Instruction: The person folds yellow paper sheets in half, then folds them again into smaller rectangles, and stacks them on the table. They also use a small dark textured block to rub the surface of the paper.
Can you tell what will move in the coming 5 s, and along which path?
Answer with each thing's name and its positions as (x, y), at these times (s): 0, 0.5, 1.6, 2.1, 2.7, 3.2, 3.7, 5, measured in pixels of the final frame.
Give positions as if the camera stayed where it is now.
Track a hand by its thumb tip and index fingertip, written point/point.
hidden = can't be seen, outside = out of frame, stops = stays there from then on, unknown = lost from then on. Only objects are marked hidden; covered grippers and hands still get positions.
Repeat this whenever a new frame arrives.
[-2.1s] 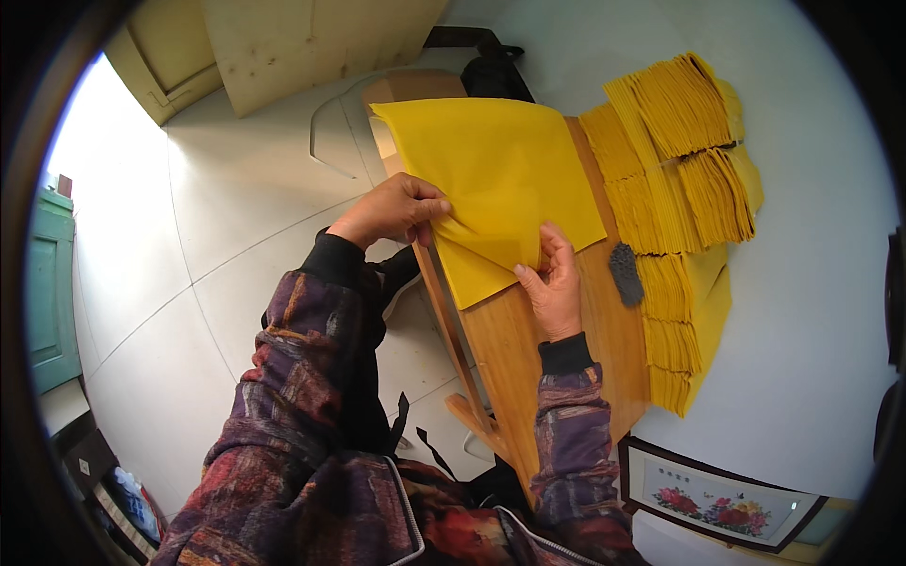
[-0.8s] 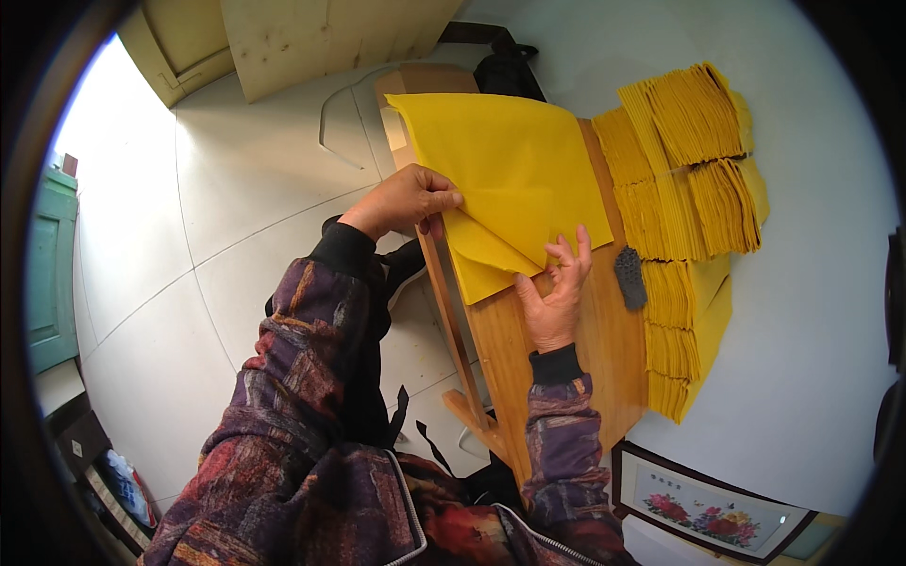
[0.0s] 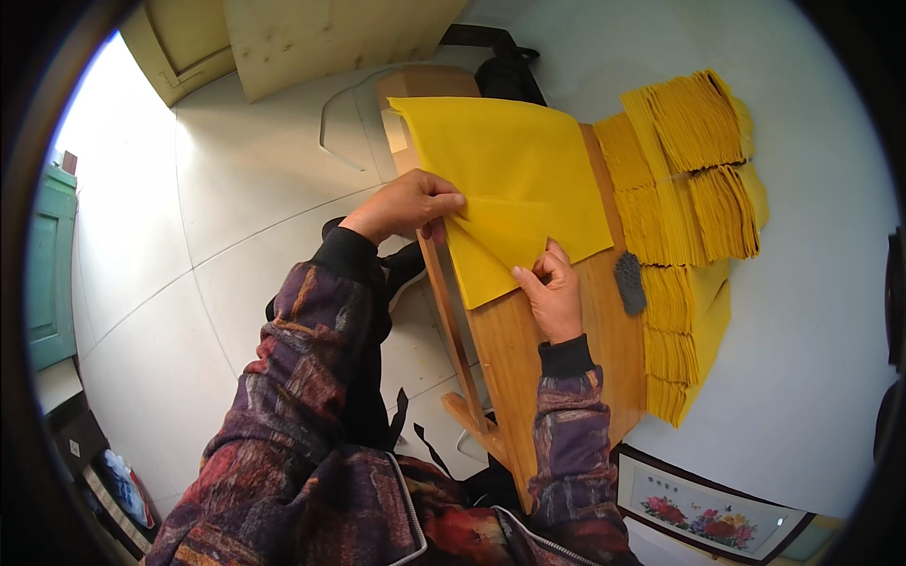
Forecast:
right hand: (515, 270)/(534, 280) (519, 267)/(538, 277) (507, 300)/(507, 281) (515, 282)/(522, 278) (520, 280)/(537, 257) (511, 280)/(518, 279) (519, 279)/(536, 261) (514, 282)/(536, 256)

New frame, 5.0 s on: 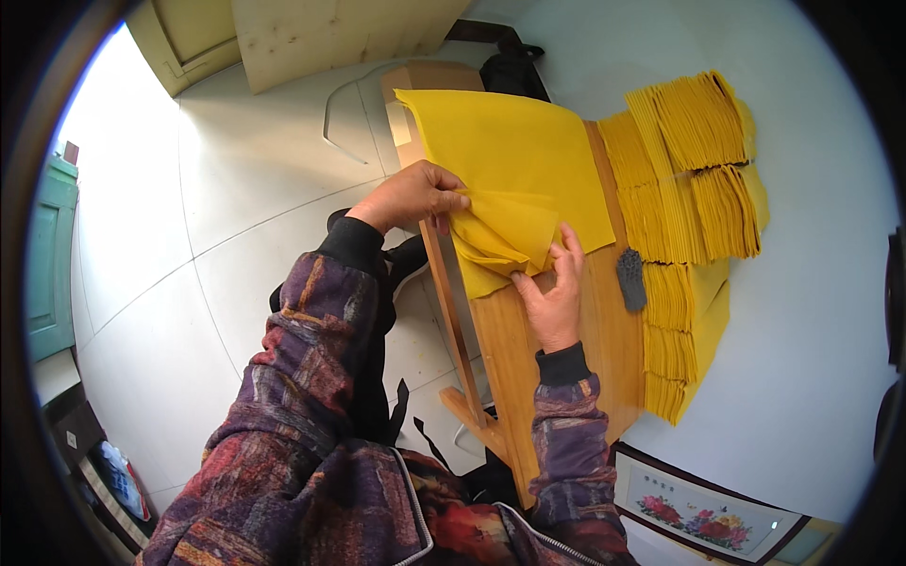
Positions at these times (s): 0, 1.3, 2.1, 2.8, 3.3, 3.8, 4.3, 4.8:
right hand: (518, 275)/(540, 250) (515, 289)/(514, 273) (523, 272)/(527, 265) (521, 275)/(527, 273) (518, 275)/(528, 271) (524, 276)/(549, 258) (521, 278)/(527, 274) (516, 274)/(526, 272)

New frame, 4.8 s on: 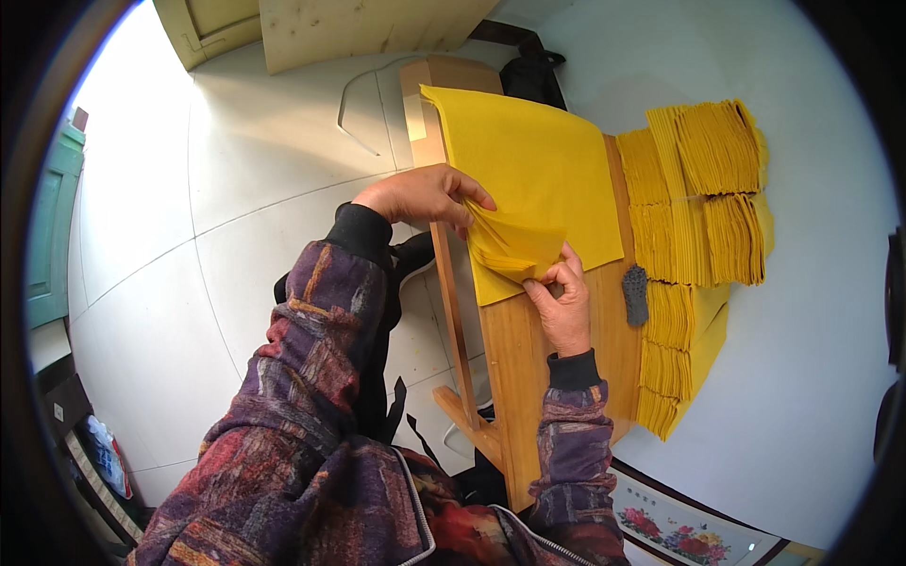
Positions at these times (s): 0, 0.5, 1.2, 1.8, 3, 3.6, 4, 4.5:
left hand: (484, 218)/(491, 213) (491, 203)/(488, 211) (474, 216)/(491, 214) (469, 218)/(491, 213) (492, 201)/(488, 213) (484, 215)/(491, 212) (488, 205)/(486, 212) (479, 199)/(473, 209)
right hand: (525, 281)/(535, 281) (532, 284)/(563, 265) (523, 284)/(536, 281) (525, 280)/(535, 279) (527, 286)/(534, 284) (526, 285)/(542, 279) (529, 292)/(549, 279) (617, 299)/(633, 292)

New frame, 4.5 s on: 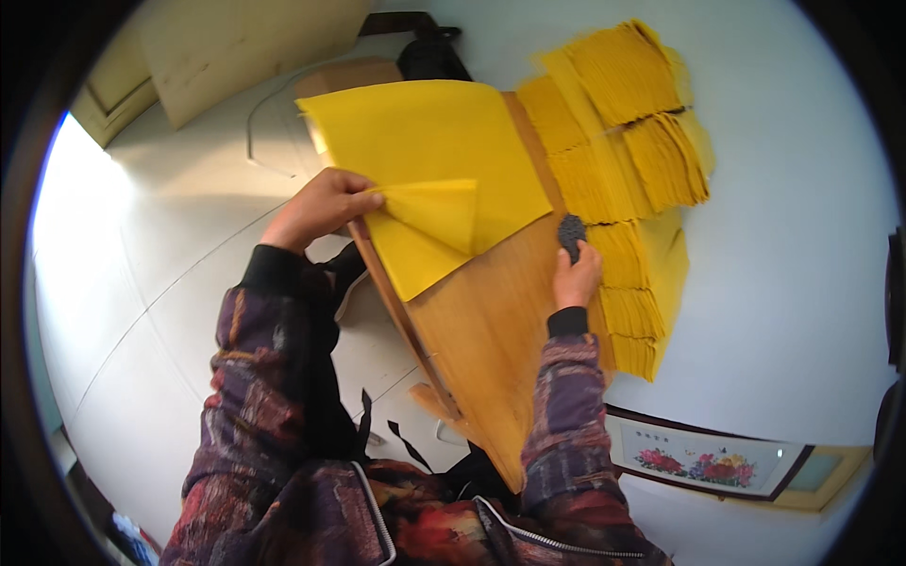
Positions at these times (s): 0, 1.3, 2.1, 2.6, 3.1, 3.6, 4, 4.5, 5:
left hand: (378, 196)/(378, 207) (389, 196)/(394, 205) (383, 214)/(395, 204) (389, 199)/(394, 204) (389, 202)/(394, 207) (388, 209)/(395, 204) (388, 199)/(393, 206) (383, 208)/(393, 206) (389, 200)/(394, 206)
right hand: (560, 254)/(576, 243) (460, 265)/(461, 263) (459, 262)/(463, 257) (452, 285)/(453, 263) (453, 270)/(456, 263) (453, 267)/(458, 249) (460, 271)/(469, 246) (451, 270)/(460, 266) (457, 269)/(472, 243)

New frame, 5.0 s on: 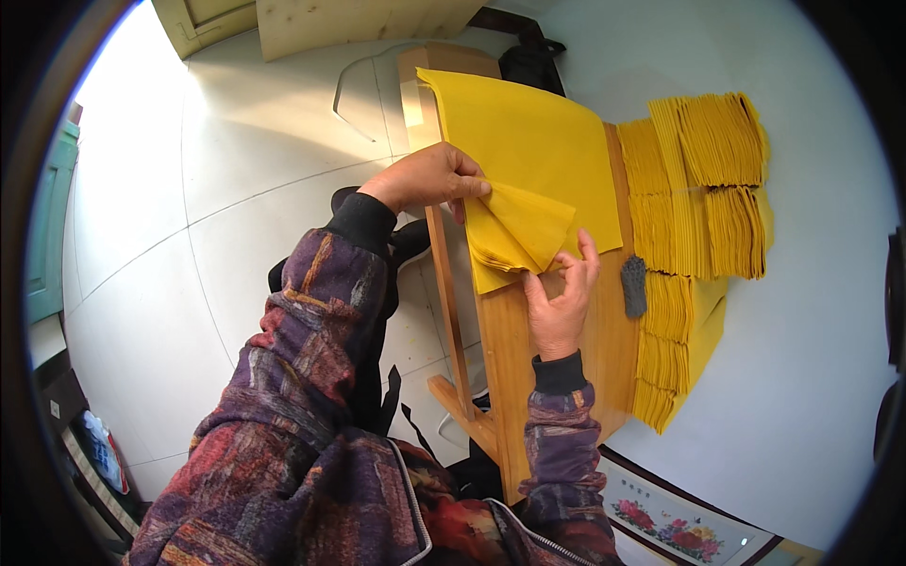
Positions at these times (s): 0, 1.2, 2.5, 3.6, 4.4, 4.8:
right hand: (529, 275)/(551, 256) (521, 276)/(541, 257) (520, 280)/(538, 268) (519, 278)/(525, 275) (521, 278)/(540, 261) (521, 281)/(526, 271)

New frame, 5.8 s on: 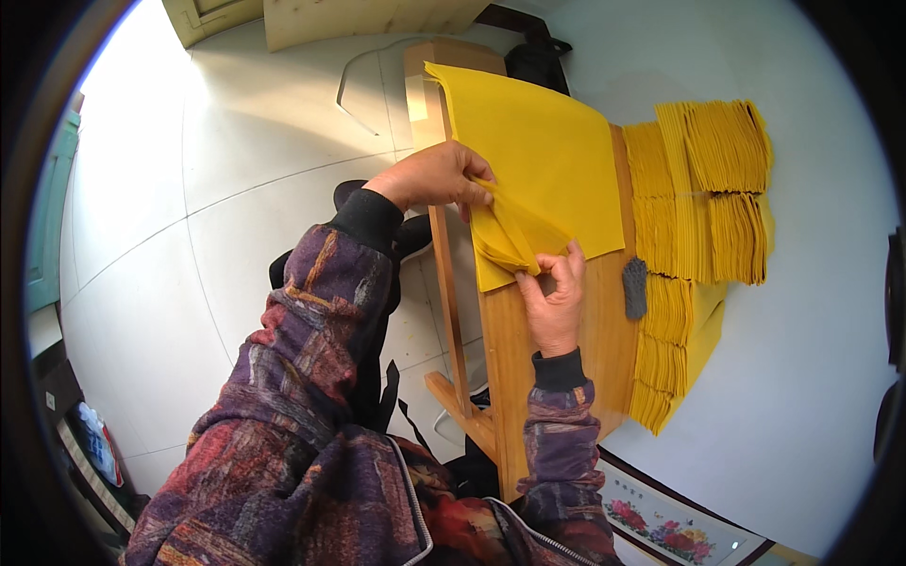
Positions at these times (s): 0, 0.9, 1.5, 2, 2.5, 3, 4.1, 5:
right hand: (519, 274)/(536, 265) (521, 275)/(527, 270) (523, 269)/(531, 265) (529, 277)/(553, 254) (519, 278)/(525, 273) (517, 286)/(528, 279) (513, 289)/(515, 272) (520, 278)/(530, 270)

